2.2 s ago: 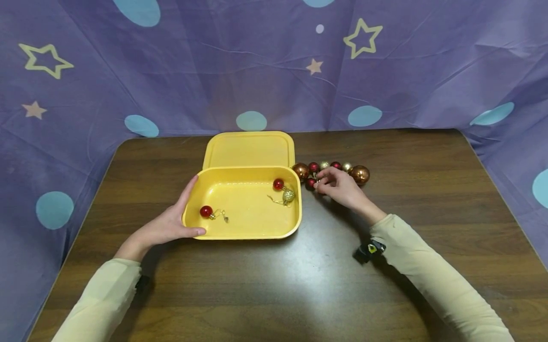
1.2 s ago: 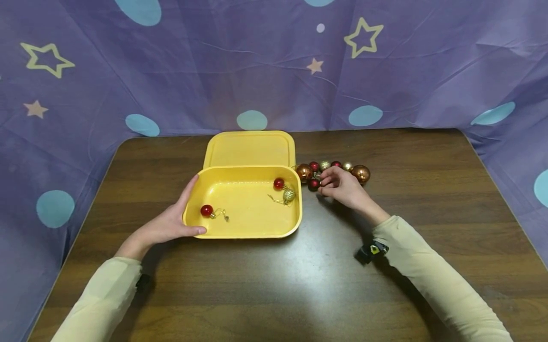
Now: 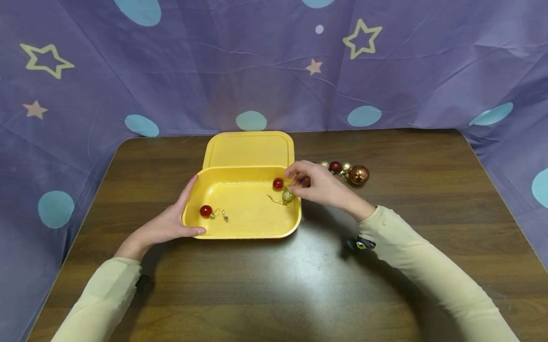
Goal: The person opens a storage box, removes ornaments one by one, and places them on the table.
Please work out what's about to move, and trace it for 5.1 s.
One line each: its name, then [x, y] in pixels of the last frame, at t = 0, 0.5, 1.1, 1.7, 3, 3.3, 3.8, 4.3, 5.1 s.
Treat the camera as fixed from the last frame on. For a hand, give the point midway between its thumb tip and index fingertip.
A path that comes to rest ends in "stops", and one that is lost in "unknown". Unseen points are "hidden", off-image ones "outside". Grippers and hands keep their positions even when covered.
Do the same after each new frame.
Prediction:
small gold textured ball ornament: [288, 196] [288, 196] [288, 196] [288, 196] [288, 196] [288, 196] [288, 196] [288, 196] [270, 220]
small shiny red ball ornament: [278, 183] [278, 183] [278, 183] [274, 187] [258, 190] [254, 192] [236, 196] stops
right hand: [282, 185] [262, 187] [254, 189] [252, 191] [247, 197] [246, 196] [243, 202] [242, 204] [257, 225]

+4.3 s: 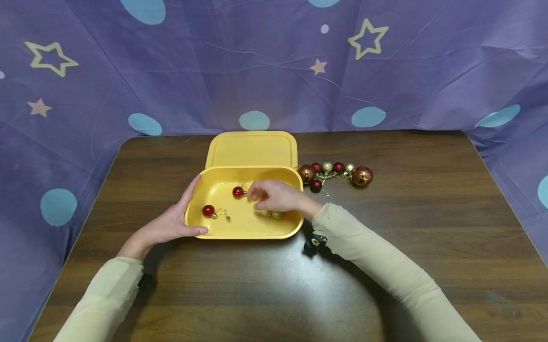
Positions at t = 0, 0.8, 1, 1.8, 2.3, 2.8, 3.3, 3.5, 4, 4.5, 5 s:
small gold textured ball ornament: [276, 214] [272, 220] [271, 225] [257, 203] [279, 187] [316, 172] [329, 180] stops
right hand: [245, 204] [260, 226] [263, 230] [250, 207] [271, 190] [308, 173] [320, 180] [319, 181] [324, 183] stops

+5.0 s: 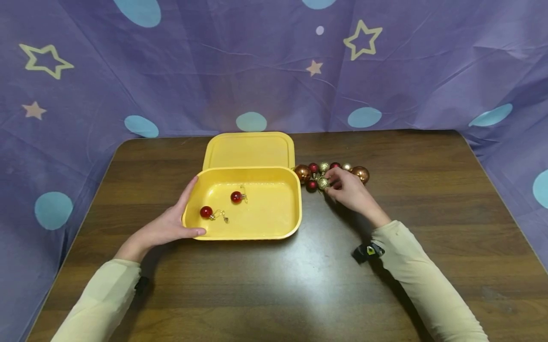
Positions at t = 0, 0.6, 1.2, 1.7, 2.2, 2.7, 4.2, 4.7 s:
small shiny red ball ornament: [236, 198] [236, 198] [236, 198] [236, 198] [236, 198] [237, 197] [243, 186] [265, 178]
right hand: [320, 184] [321, 180] [278, 180] [245, 189] [228, 190] [222, 192] [235, 185] [258, 179]

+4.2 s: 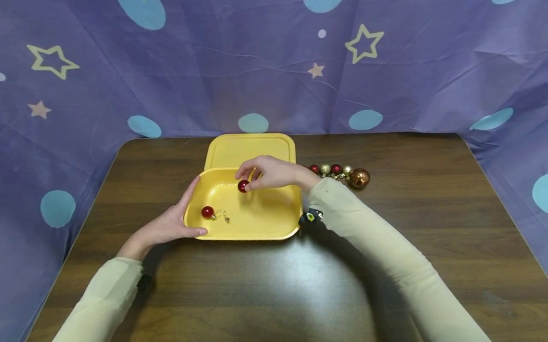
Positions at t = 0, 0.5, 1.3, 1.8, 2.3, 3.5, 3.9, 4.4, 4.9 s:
small shiny red ball ornament: [244, 186] [266, 179] [305, 173] [336, 177] [337, 185] stops
right hand: [236, 185] [259, 180] [297, 175] [328, 177] [330, 184] [328, 185] [312, 190] [279, 193] [243, 201]

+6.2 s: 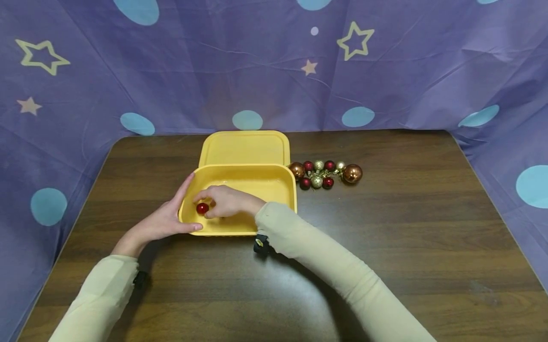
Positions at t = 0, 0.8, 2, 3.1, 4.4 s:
small shiny red ball ornament: [202, 208] [209, 202] [255, 178] [320, 156] [345, 167]
right hand: [193, 208] [200, 202] [247, 181] [312, 158] [339, 167]

